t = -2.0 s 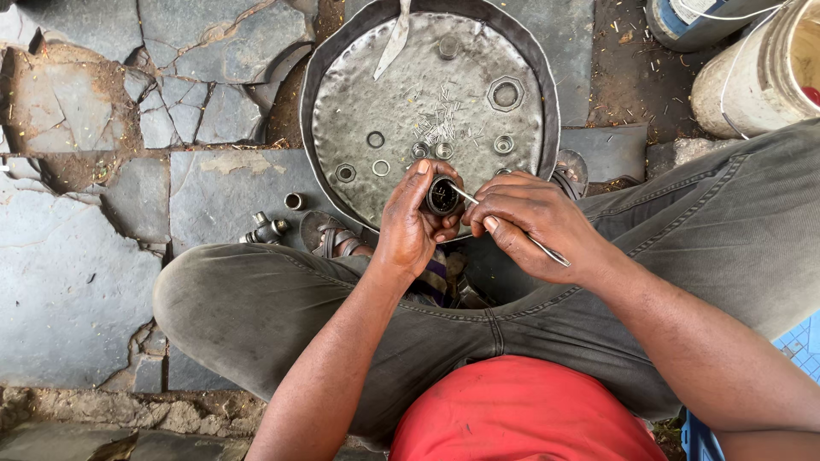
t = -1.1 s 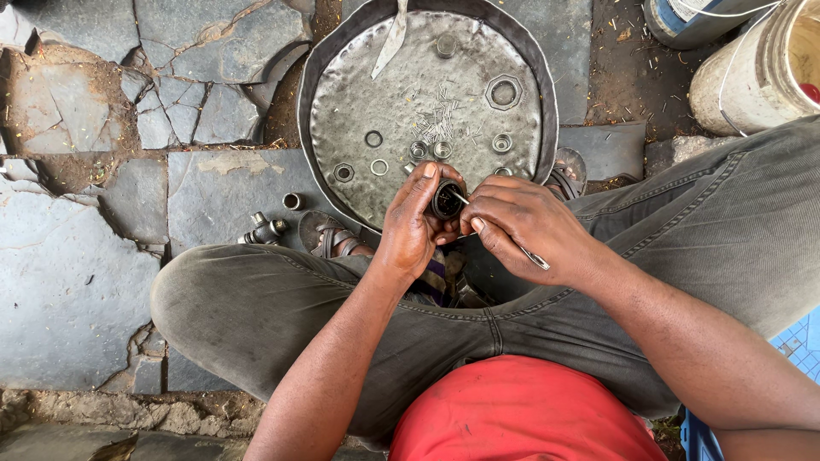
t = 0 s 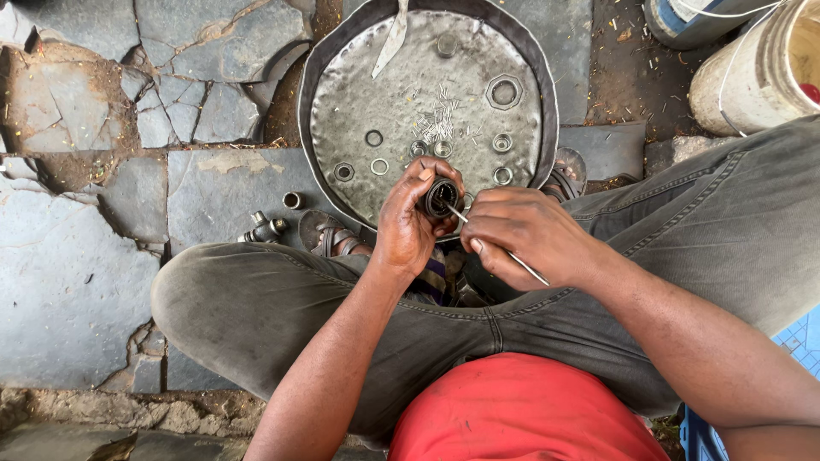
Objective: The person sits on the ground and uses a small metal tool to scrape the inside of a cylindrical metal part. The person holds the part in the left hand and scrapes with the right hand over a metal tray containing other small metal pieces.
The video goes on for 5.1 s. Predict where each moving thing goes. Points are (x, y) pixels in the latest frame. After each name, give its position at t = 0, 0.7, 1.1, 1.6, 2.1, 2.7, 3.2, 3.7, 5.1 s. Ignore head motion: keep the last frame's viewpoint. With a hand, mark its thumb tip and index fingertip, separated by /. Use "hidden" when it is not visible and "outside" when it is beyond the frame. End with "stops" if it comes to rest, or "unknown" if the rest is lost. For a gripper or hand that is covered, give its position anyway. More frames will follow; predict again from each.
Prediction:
thin metal scraping tool: (497, 245) (497, 229) (498, 229) (500, 237) (499, 237) (498, 237) (503, 226) (490, 232) (495, 235)
left hand: (423, 169)/(442, 174) (414, 168)/(437, 170) (416, 168)/(440, 170) (423, 170)/(449, 175) (428, 173)/(447, 175) (420, 190)/(439, 180) (405, 156)/(432, 161) (411, 158)/(440, 169) (418, 161)/(447, 172)
right hand: (481, 246)/(477, 242) (478, 231)/(468, 227) (478, 228)/(468, 224) (478, 235)/(466, 233) (478, 234)/(472, 236) (479, 237)/(473, 237) (483, 229)/(479, 227) (470, 234)/(465, 224) (469, 236)/(466, 224)

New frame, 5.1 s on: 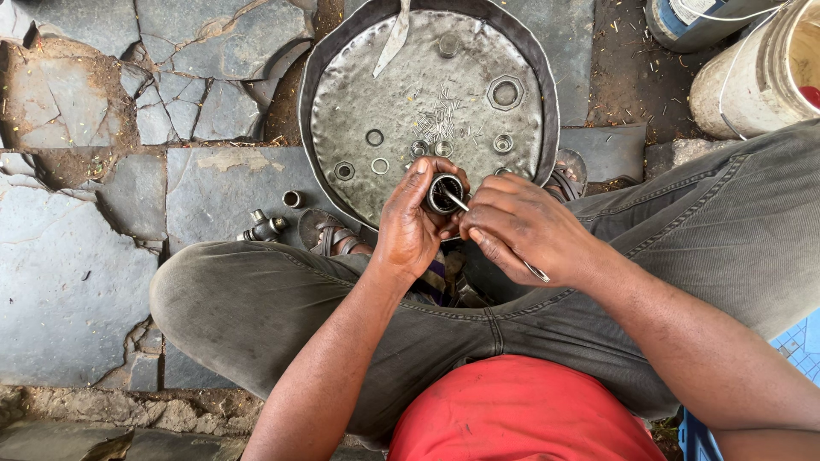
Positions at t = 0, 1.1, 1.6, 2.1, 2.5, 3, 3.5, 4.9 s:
left hand: (420, 160)/(448, 171) (424, 164)/(449, 178) (426, 170)/(444, 178) (411, 167)/(427, 163) (417, 169)/(433, 167) (417, 170)/(435, 167) stops
right hand: (471, 236)/(467, 224) (476, 235)/(479, 240) (475, 241)/(482, 243) (473, 225)/(473, 227) (469, 226)/(466, 225) (469, 222)/(469, 225) (469, 228)/(462, 219) (481, 240)/(478, 240)

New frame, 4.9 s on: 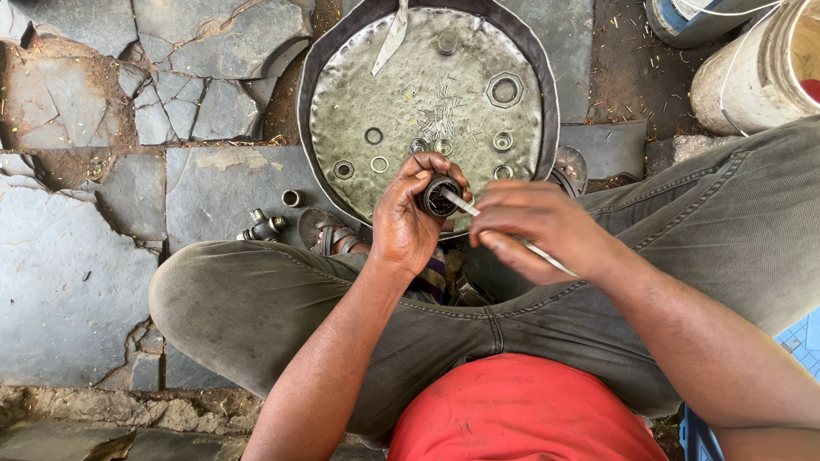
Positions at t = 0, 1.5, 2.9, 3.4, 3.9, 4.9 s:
dark cylindrical metal bearing cup: (441, 196) (433, 180) (442, 190) (440, 194) (441, 193) (434, 181)
thin metal scraping tool: (509, 234) (488, 228) (500, 230) (503, 236) (503, 229) (483, 225)
left hand: (424, 173)/(440, 165) (408, 152)/(436, 160) (414, 156)/(451, 169) (412, 158)/(451, 172) (412, 160)/(449, 169) (398, 158)/(436, 162)
right hand: (481, 238)/(477, 239) (464, 235)/(458, 219) (467, 235)/(471, 231) (473, 243)/(479, 242) (472, 227)/(477, 230) (455, 236)/(458, 219)

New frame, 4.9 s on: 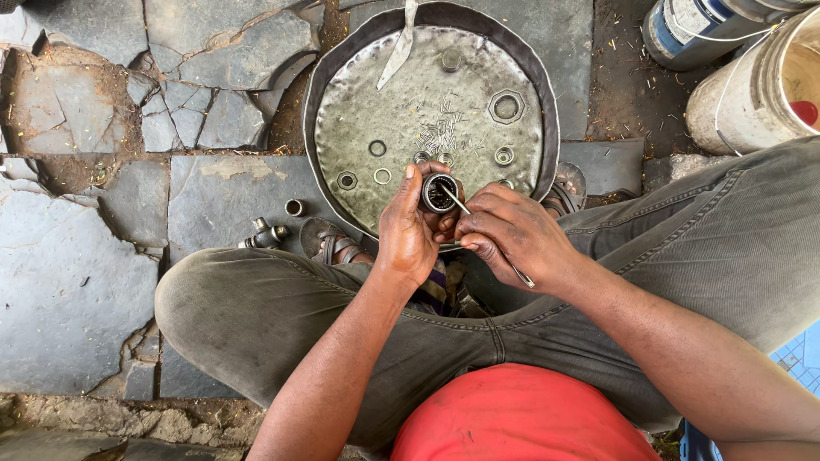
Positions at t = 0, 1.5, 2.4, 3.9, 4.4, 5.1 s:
dark cylindrical metal bearing cup: (439, 192) (440, 203) (442, 191) (448, 209) (448, 216) (459, 229)
thin metal scraping tool: (487, 236) (500, 247) (493, 232) (511, 239) (517, 230) (527, 219)
left hand: (405, 169)/(441, 173) (418, 174)/(446, 178) (411, 172)/(440, 171) (432, 180)/(453, 184) (436, 183)/(456, 189) (450, 192)/(470, 209)
right hand: (459, 246)/(463, 229) (468, 258)/(482, 248) (463, 243)/(465, 227) (480, 235)/(491, 245) (486, 220)/(491, 248) (499, 199)/(499, 244)

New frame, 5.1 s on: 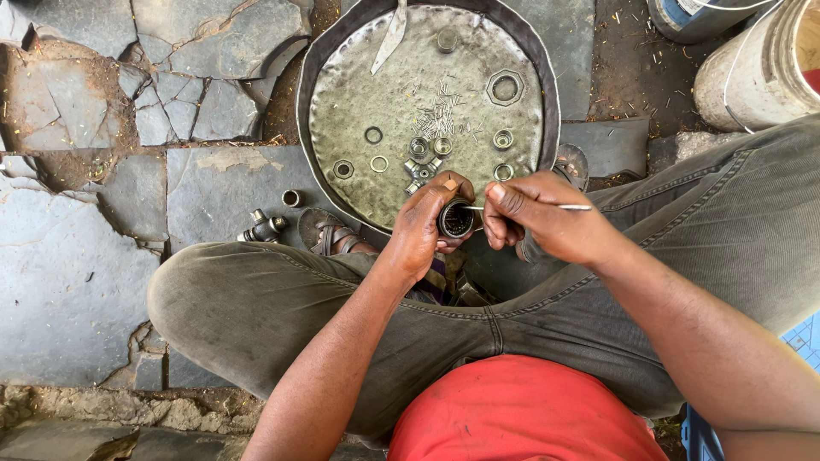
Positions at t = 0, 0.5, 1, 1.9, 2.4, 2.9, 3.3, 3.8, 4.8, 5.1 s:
dark cylindrical metal bearing cup: (456, 219) (455, 219) (445, 204) (449, 199) (437, 188) (440, 186) (442, 199) (442, 209) (433, 183) (436, 181)
thin metal scraping tool: (525, 207) (519, 236) (506, 253) (513, 230) (503, 228) (496, 227) (505, 225) (509, 236) (493, 227) (491, 222)
left hand: (446, 181)/(467, 197) (451, 183)/(467, 198) (430, 174)/(450, 180) (432, 173)/(451, 174) (412, 164)/(436, 166) (413, 164)/(438, 164) (422, 167)/(446, 172) (429, 170)/(450, 186) (407, 162)/(430, 159) (408, 160)/(432, 160)
right hand: (495, 187)/(497, 234) (486, 234)/(504, 248) (469, 275)/(486, 255) (478, 227)/(493, 233) (471, 236)/(480, 228) (465, 231)/(470, 222) (470, 225)/(476, 223) (473, 237)/(482, 239) (461, 237)/(461, 219) (458, 231)/(459, 212)

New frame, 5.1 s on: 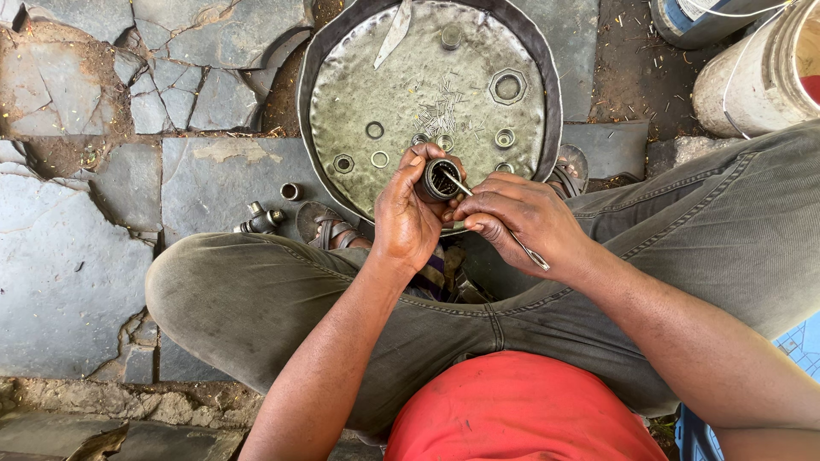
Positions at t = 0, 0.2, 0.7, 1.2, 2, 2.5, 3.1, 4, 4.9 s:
dark cylindrical metal bearing cup: (441, 179) (441, 180) (452, 187) (446, 204) (447, 203) (442, 183) (447, 180) (456, 177) (451, 185)
thin metal scraping tool: (496, 220) (496, 220) (502, 224) (508, 232) (516, 233) (494, 228) stops
left hand: (413, 158)/(437, 158) (415, 158)/(436, 156) (428, 165)/(448, 162) (432, 167)/(453, 177) (433, 171)/(454, 178) (416, 163)/(440, 159) (420, 163)/(444, 156) (430, 171)/(449, 153) (429, 172)/(446, 162)
right hand: (463, 229)/(464, 210) (465, 224)/(465, 211) (466, 222)/(467, 216) (472, 233)/(480, 230) (478, 234)/(490, 236) (462, 236)/(465, 222) stops

